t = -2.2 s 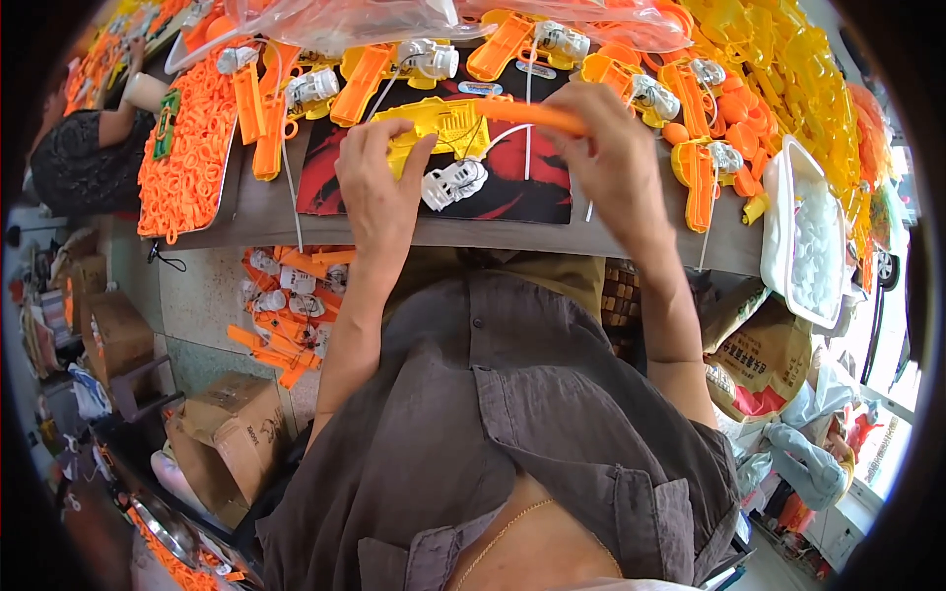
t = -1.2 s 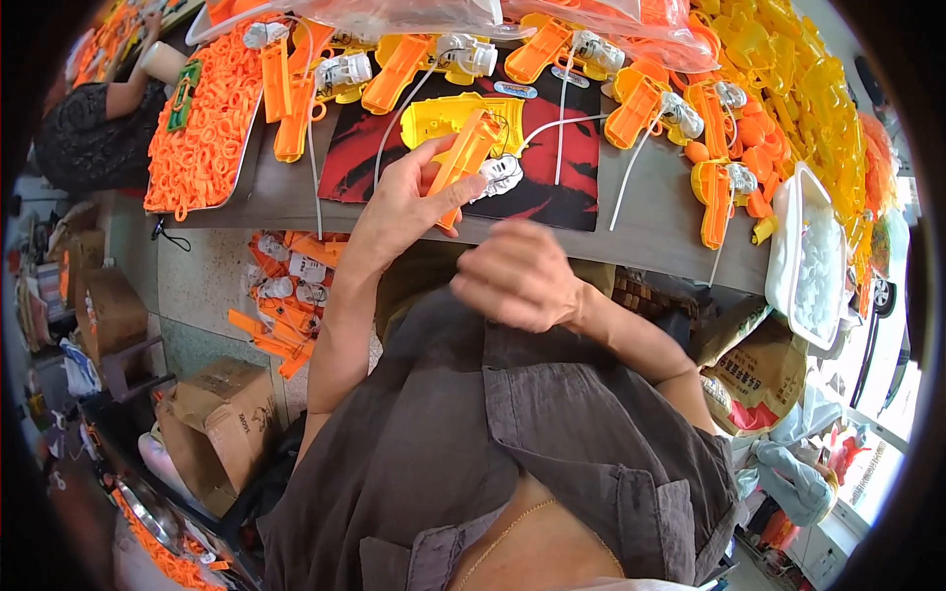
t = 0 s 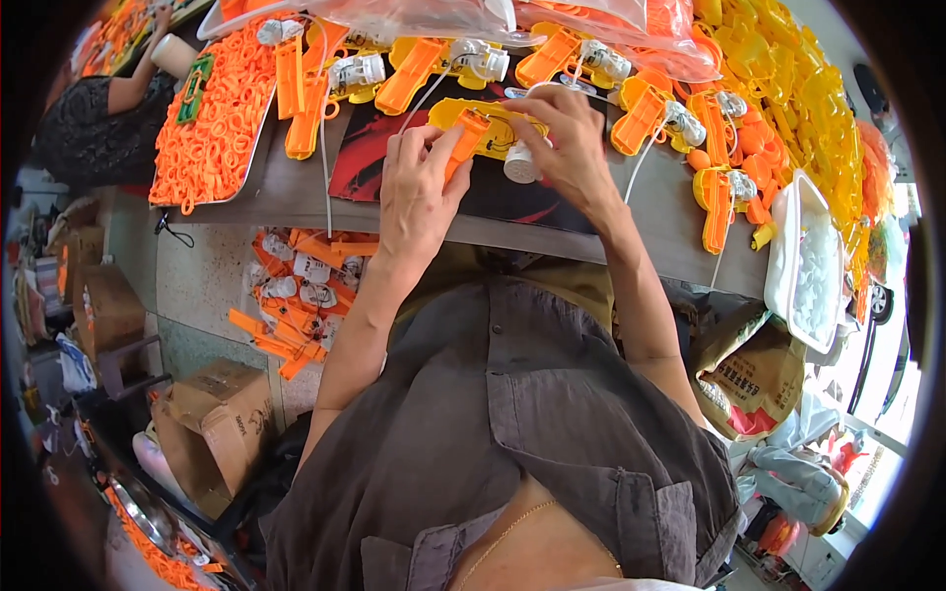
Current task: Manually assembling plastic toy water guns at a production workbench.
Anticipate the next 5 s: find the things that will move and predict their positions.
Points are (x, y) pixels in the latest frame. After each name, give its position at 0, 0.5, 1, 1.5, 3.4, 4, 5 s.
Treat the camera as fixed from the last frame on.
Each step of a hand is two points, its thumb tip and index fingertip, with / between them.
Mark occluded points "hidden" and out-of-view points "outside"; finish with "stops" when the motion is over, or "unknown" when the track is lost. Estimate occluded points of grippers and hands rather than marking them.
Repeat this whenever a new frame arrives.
yellow toy gun shell half: (485, 124) (485, 124) (485, 124) (485, 124) (510, 139) (504, 138) (514, 142)
orange battery housing: (463, 142) (461, 141) (458, 145) (457, 139) (442, 172) stops
white pump motor with tube: (522, 160) (520, 164) (524, 161) (527, 160) (501, 104) (505, 103) (513, 112)
left hand: (459, 168)/(457, 127) (461, 166)/(462, 135) (458, 167)/(459, 134) (460, 168)/(463, 147) (490, 129)/(488, 88) (496, 124)/(494, 83) (498, 129)/(501, 92)
right hand: (515, 125)/(513, 106) (497, 122)/(493, 109) (516, 128)/(510, 106) (510, 196)/(503, 143) (559, 149)/(560, 139) (501, 160)/(498, 149) (514, 168)/(533, 98)

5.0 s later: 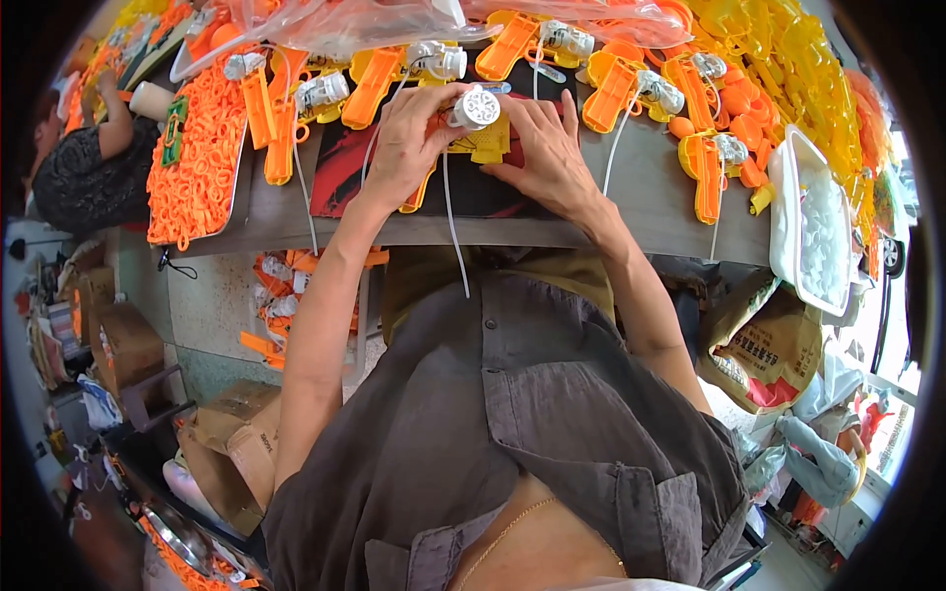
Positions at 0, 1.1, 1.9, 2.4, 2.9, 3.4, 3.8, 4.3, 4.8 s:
yellow toy gun shell half: (473, 140) (450, 132) (473, 159) (475, 159) (477, 161) (476, 155) (472, 164) (466, 167) (462, 169)
orange battery housing: (418, 183) (399, 182) hidden hidden hidden hidden hidden hidden hidden
white pump motor with tube: (476, 108) (476, 99) (482, 136) (484, 134) (486, 137) (485, 134) (478, 139) (473, 144) (467, 144)
left hand: (468, 127)/(465, 89) (454, 120)/(471, 80) (460, 146)/(469, 115) (464, 147)/(470, 114) (457, 147)/(470, 115) (477, 145)/(473, 115) (456, 150)/(467, 116) (452, 157)/(460, 123) (445, 155)/(452, 122)
right hand: (491, 163)/(498, 90) (460, 148)/(493, 68) (695, 144)/(697, 132) (726, 79)/(729, 64) (730, 101)/(734, 106) (695, 69)/(720, 72) (738, 111)/(740, 108) (737, 98)/(728, 87) (734, 82)/(738, 82)

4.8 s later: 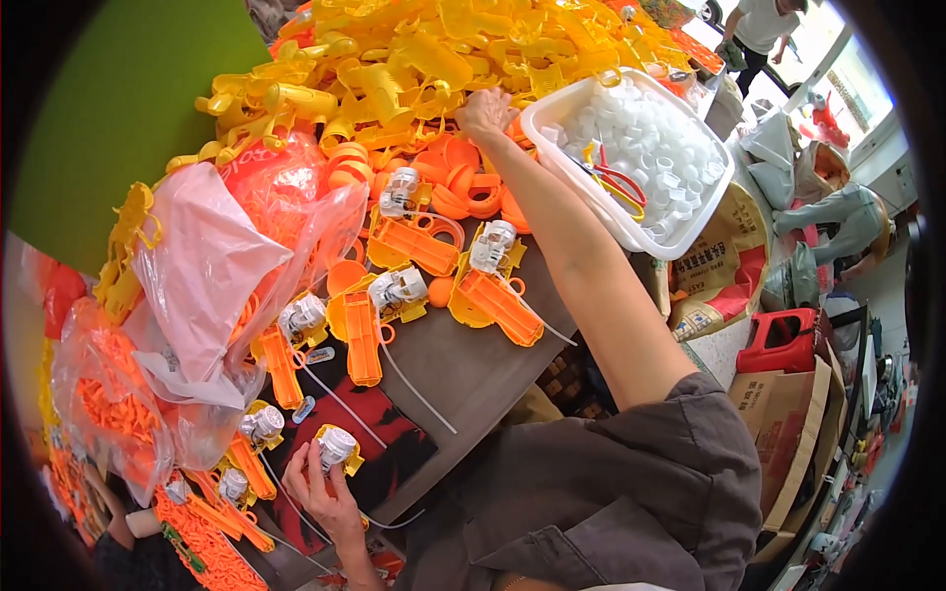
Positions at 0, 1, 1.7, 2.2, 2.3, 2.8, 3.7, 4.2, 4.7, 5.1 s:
yellow toy gun shell half: (349, 461) (326, 445) (330, 438) (331, 436) (332, 437) (331, 438) (328, 435) (336, 446) (310, 454) (338, 454)
white pump motor with tube: (334, 446) (317, 432) (324, 432) (323, 429) (323, 428) (325, 430) (328, 428) (323, 444) stops
orange ring trigger: hidden hidden hidden (397, 430) (398, 431) (367, 457) (351, 464) (343, 468) (346, 472) (350, 475)
left hand: (331, 466)/(311, 445) (317, 449)/(298, 429) (337, 462)/(314, 466) (323, 464)/(311, 464) (319, 463)/(307, 466) (323, 460)/(308, 462) (330, 451)/(307, 461) (326, 454)/(307, 449) (350, 468)/(338, 463) (330, 471)/(321, 465)
right hand: (459, 116)/(463, 110) (448, 103)/(448, 98) (412, 437)/(390, 437) (403, 437)/(396, 427) (401, 447)/(395, 436) (383, 472)/(364, 470) (378, 471)/(343, 470) (345, 450)/(315, 438) stops

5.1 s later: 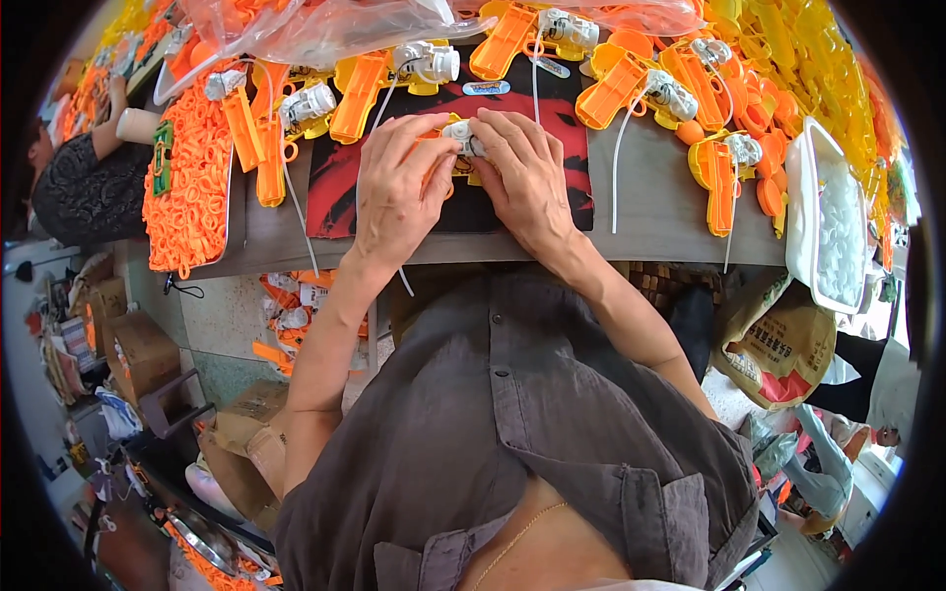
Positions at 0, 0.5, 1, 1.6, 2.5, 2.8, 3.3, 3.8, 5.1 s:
yellow toy gun shell half: (458, 160) (451, 151) (439, 147) (424, 151) (372, 113) (427, 132) (407, 153) stops
orange battery housing: (430, 163) (423, 161) (414, 175) (413, 185) (456, 153) (516, 156) (468, 282) (341, 446) (400, 299)
white pump motor with tube: (467, 137) (475, 140) (471, 140) (472, 140) (549, 124) (606, 110) (491, 215) (314, 432) (414, 277)
orange ring trigger: (446, 189) (441, 187) (442, 184) (444, 183) (398, 140) (402, 147) (411, 160) (421, 177) (421, 177)
left hand: (450, 161)/(451, 146) (464, 177)/(455, 162) (441, 162)/(432, 156) (387, 155)/(375, 131) (325, 124)/(328, 92) (445, 132)/(394, 76) (421, 269)/(455, 208) (301, 451)/(301, 418) (413, 280)/(423, 263)
right hand: (477, 165)/(474, 121) (493, 175)/(485, 116) (480, 169)/(479, 118) (486, 168)/(479, 122) (535, 140)/(555, 103) (606, 112)/(566, 77) (481, 240)/(477, 177) (485, 309)/(458, 281) (605, 205)/(579, 192)

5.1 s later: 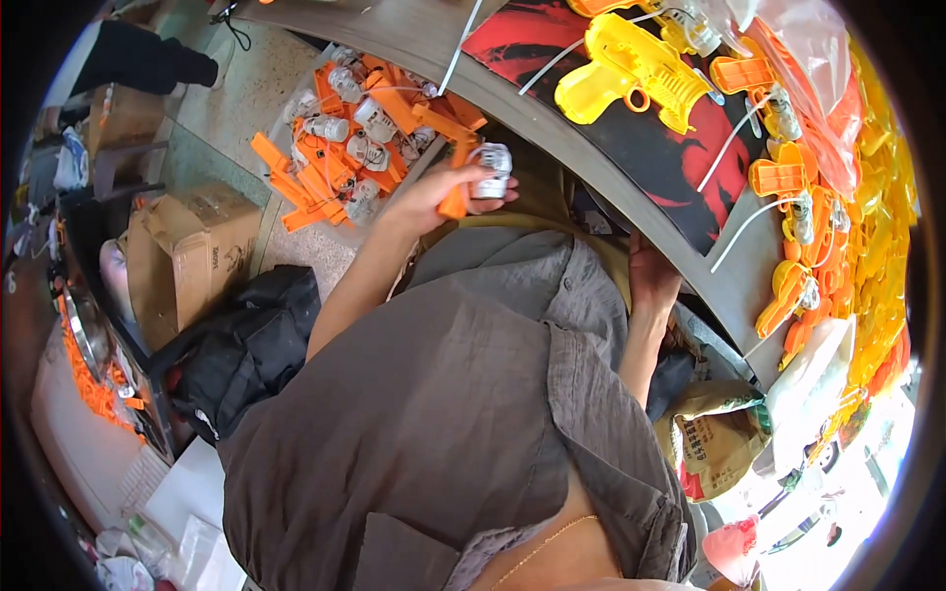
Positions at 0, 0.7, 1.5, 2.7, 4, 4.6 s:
orange battery housing: (460, 180) (384, 247) (357, 242) hidden hidden (394, 239)
white pump motor with tube: (489, 170) (405, 219) hidden hidden hidden hidden
left hand: (491, 173)/(504, 164) (390, 217)/(411, 205) (338, 216)/(348, 206) (326, 214)/(344, 202) (323, 181)/(339, 169) (407, 235)/(410, 237)
right hand: (686, 240)/(672, 213) (698, 247)/(694, 228) (709, 240)/(702, 221) (408, 169)/(411, 168) (406, 132)/(406, 132) (401, 156)/(408, 151)

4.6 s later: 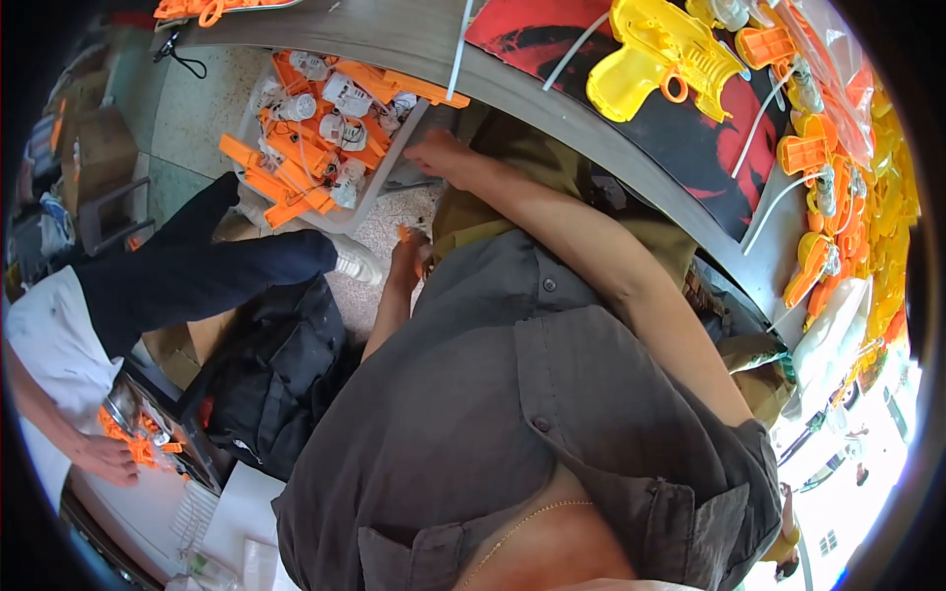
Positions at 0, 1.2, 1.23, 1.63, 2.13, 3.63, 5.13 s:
left hand: (417, 227)/(421, 228) (548, 115)/(551, 113) (554, 115)/(556, 114) (537, 152)/(537, 149) (473, 211)/(474, 180) unknown
right hand: (401, 150)/(407, 143) (545, 233)/(541, 205) (544, 236)/(541, 209) (547, 235)/(544, 218) (552, 226)/(545, 198) unknown

